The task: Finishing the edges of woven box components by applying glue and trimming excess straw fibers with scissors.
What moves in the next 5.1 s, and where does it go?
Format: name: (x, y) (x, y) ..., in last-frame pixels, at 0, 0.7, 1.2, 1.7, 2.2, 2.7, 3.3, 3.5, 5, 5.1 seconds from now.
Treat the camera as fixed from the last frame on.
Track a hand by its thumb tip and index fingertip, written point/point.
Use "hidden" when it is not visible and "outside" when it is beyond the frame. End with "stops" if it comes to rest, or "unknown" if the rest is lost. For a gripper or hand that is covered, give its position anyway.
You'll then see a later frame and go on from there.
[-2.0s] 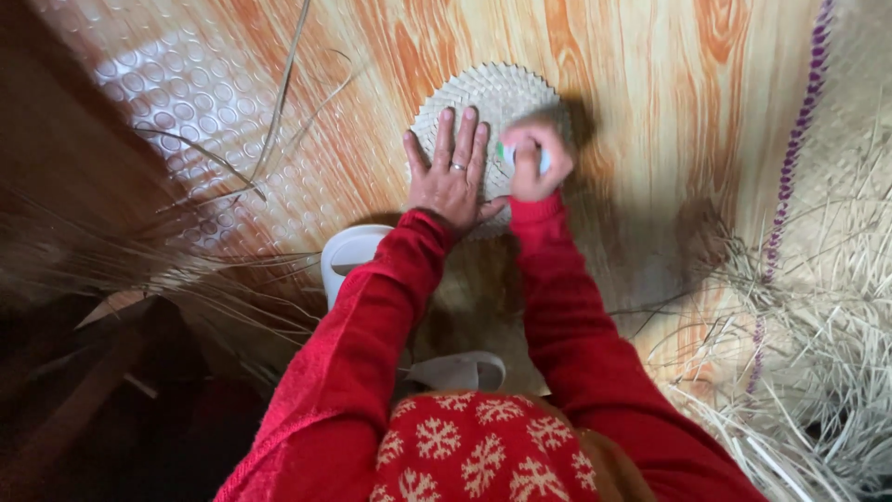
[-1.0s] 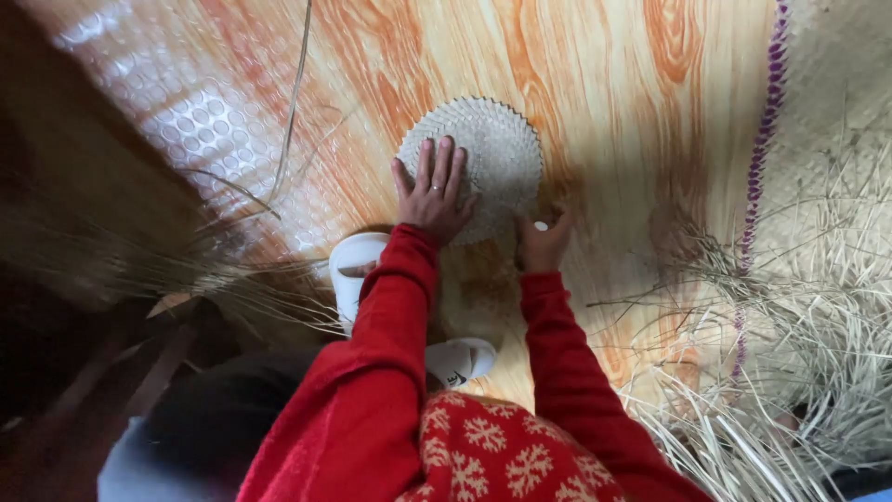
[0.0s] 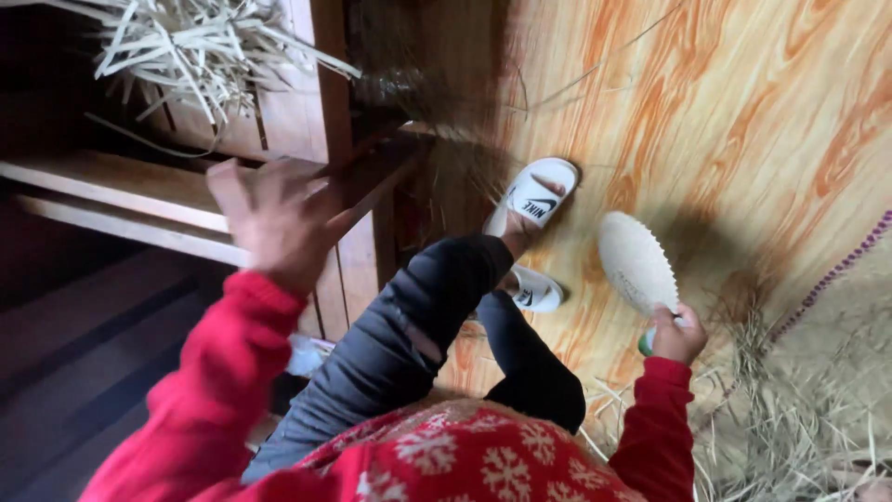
round woven straw disc: (638, 264) (431, 251) outside outside (388, 459) (368, 494) outside outside (361, 489) (365, 488)
small brown bottle with white cap and green label: (652, 337) hidden hidden outside outside outside outside outside outside outside
left hand: (355, 220)/(352, 196) (180, 453)/(181, 435) (251, 479)/(298, 391) outside/(406, 495) (292, 482)/(305, 424) (317, 472)/(321, 481) outside outside (281, 494)/(303, 451) (289, 473)/(290, 474)
right hand: (653, 304)/(665, 302) (487, 328)/(476, 336) outside outside outside outside outside outside (405, 494)/(449, 498) (408, 493)/(450, 498)

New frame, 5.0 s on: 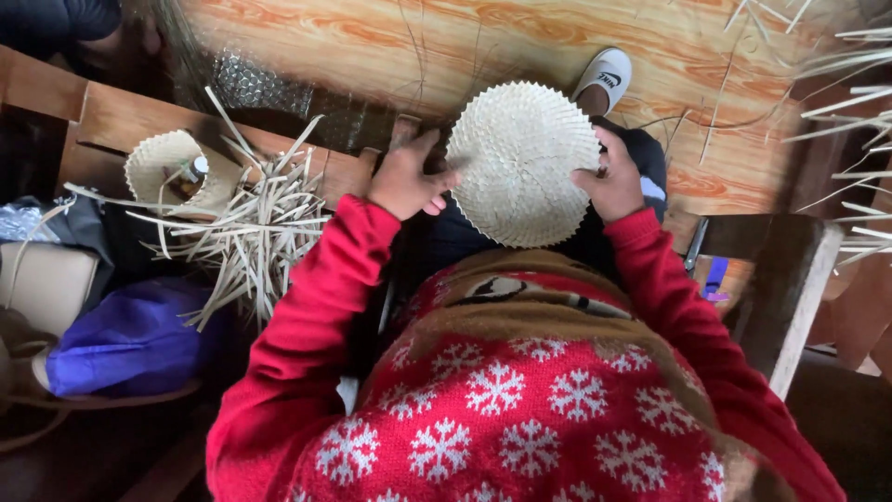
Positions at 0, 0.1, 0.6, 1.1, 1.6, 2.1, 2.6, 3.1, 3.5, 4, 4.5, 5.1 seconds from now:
round woven straw disc: (523, 165) (526, 164) (496, 160) (508, 165) (550, 175) (569, 156) (572, 191) (580, 184) (587, 188) (597, 195) (600, 192) (634, 195)
left hand: (455, 172)/(440, 145) (452, 171)/(454, 173) (415, 160)/(420, 166) (403, 117)/(326, 49) (540, 95)/(487, 102) (529, 85)/(529, 67) (557, 105)/(557, 108) (548, 104)/(542, 114) (546, 105)/(530, 120) (546, 108)/(555, 71) outside/(510, 21) (622, 128)/(621, 123)
right hand: (577, 171)/(598, 124) (580, 171)/(601, 126) (556, 173)/(579, 128) (582, 162)/(589, 148) (616, 100)/(639, 125) (657, 92)/(700, 29) (592, 51)/(591, 67) (649, 83)/(672, 43) (828, 22)/(784, 35) (682, 105)/(690, 78) (698, 115)/(700, 99) (700, 125)/(712, 102)

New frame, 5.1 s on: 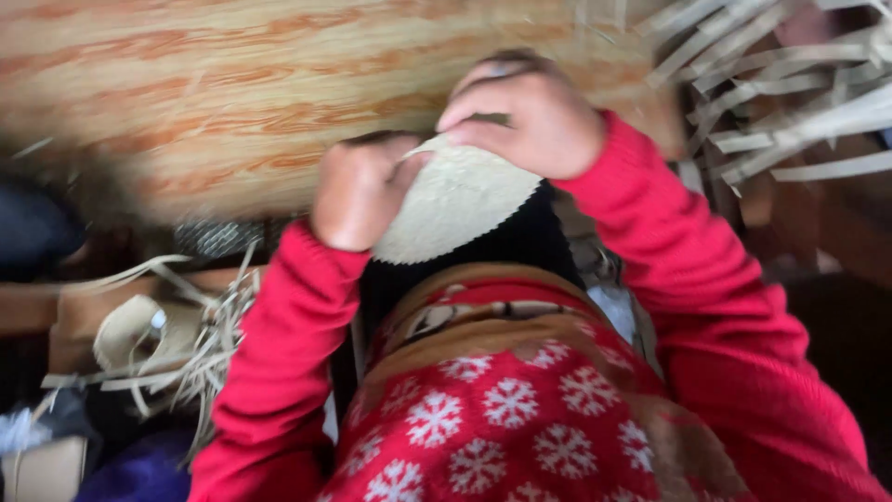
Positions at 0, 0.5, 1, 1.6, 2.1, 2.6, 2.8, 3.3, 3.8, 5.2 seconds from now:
round woven straw disc: (453, 199) (408, 218) (435, 217) (410, 206) (414, 214) (413, 223) (423, 225) (446, 229) stops
scissors with dark gray handles: hidden (611, 230) (611, 230) (632, 223) (511, 193) (536, 167) (554, 154) (559, 145) (569, 149) (638, 45)
left hand: (425, 156)/(425, 153) (367, 182)/(346, 185) (391, 170)/(397, 151) (349, 155)/(360, 125) (345, 148)/(363, 125) (358, 163)/(376, 140) (376, 168)/(398, 145) (407, 178)/(433, 149) stops
right hand: (445, 135)/(443, 117) (627, 239)/(623, 223) (601, 270)/(622, 241) (626, 253)/(642, 227) (550, 217)/(541, 176) (596, 203)/(571, 149) (632, 186)/(597, 122) (645, 167)/(606, 111) (668, 156)/(621, 109) (705, 114)/(688, 30)

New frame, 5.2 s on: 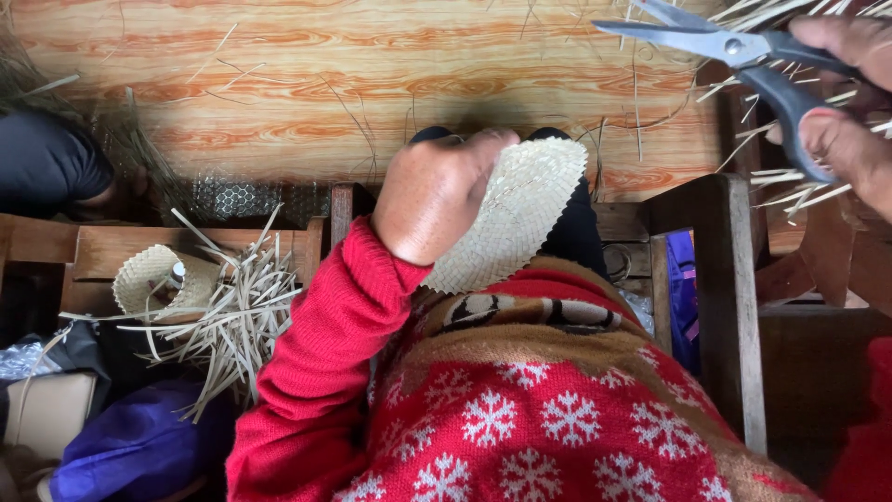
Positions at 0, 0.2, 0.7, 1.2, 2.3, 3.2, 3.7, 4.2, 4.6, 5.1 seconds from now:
round woven straw disc: (513, 213) (504, 209) (504, 210) (503, 210) (498, 164) (488, 172) (492, 178) (481, 147) (455, 140) (431, 131)
scissors with dark gray handles: (734, 47) (654, 124) (623, 146) (620, 144) (618, 86) (569, 148) (554, 164) (622, 138) (606, 189) (610, 214)
left hand: (478, 158)/(514, 133) (468, 149)/(498, 125) (467, 149)/(496, 125) (466, 152)/(497, 125) (410, 141)/(401, 117) (425, 129)/(425, 89) (423, 124)/(432, 106) (382, 120)/(394, 91) (354, 128)/(350, 100) (314, 142)/(320, 123)
right hand: (792, 128)/(792, 38) (747, 165)/(716, 96) (698, 180)/(668, 131) (695, 177)/(665, 128) (589, 150)/(625, 91) (615, 172)/(606, 139) (610, 172)/(592, 148) (648, 172)/(655, 129) (650, 220)/(642, 181) (592, 245)/(627, 200)

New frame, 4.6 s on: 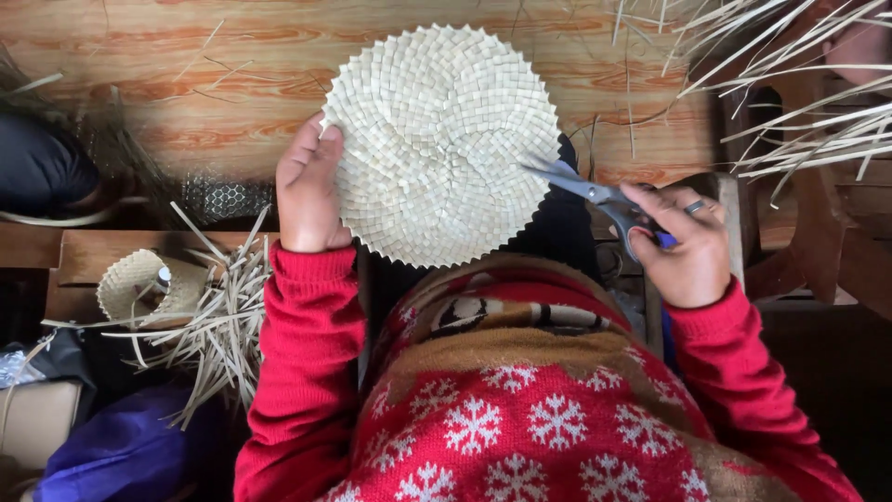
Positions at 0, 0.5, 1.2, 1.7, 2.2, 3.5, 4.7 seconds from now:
round woven straw disc: (440, 145) (418, 134) (441, 152) (435, 143) (452, 180) (458, 188) (461, 192)
scissors with dark gray handles: (595, 194) (599, 219) (581, 199) (616, 167) (599, 143) (593, 120) (607, 110)
left hand: (336, 134)/(332, 105) (297, 147)/(304, 128) (316, 157)/(320, 142) (312, 160)/(318, 145) (349, 178)/(346, 138) (363, 166)/(366, 140) (368, 170)/(367, 143)
right hand: (639, 224)/(631, 185) (582, 249)/(617, 204) (562, 220)/(594, 185) (588, 210)/(637, 164) (623, 190)/(631, 134) (640, 157)/(631, 116) (648, 147)/(644, 110)

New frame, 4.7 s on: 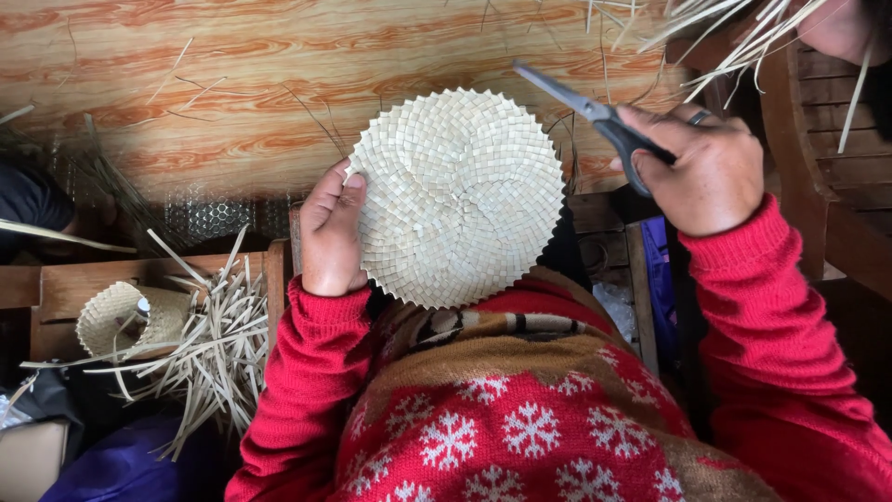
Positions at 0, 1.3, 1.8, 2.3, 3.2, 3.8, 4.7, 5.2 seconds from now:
round woven straw disc: (454, 198) (450, 195) (452, 195) (453, 200) (464, 213) (467, 216) (465, 207) (457, 212)
scissors with dark gray handles: (592, 110) (576, 155) (576, 154) (616, 110) (560, 150) (556, 144) (522, 186) (505, 183)
left hand: (360, 181)/(358, 155) (359, 186)/(362, 157) (361, 187)/(364, 158) (350, 186)/(359, 162) (411, 136)/(415, 104) (433, 132)/(409, 156) (415, 115)/(425, 120) (416, 126)/(425, 127)
right hand: (634, 143)/(628, 108) (591, 210)/(592, 153) (590, 206)/(590, 151) (627, 164)/(634, 111) (548, 200)/(564, 146) (551, 199)/(567, 143) (570, 208)/(561, 164) (557, 209)/(538, 173)

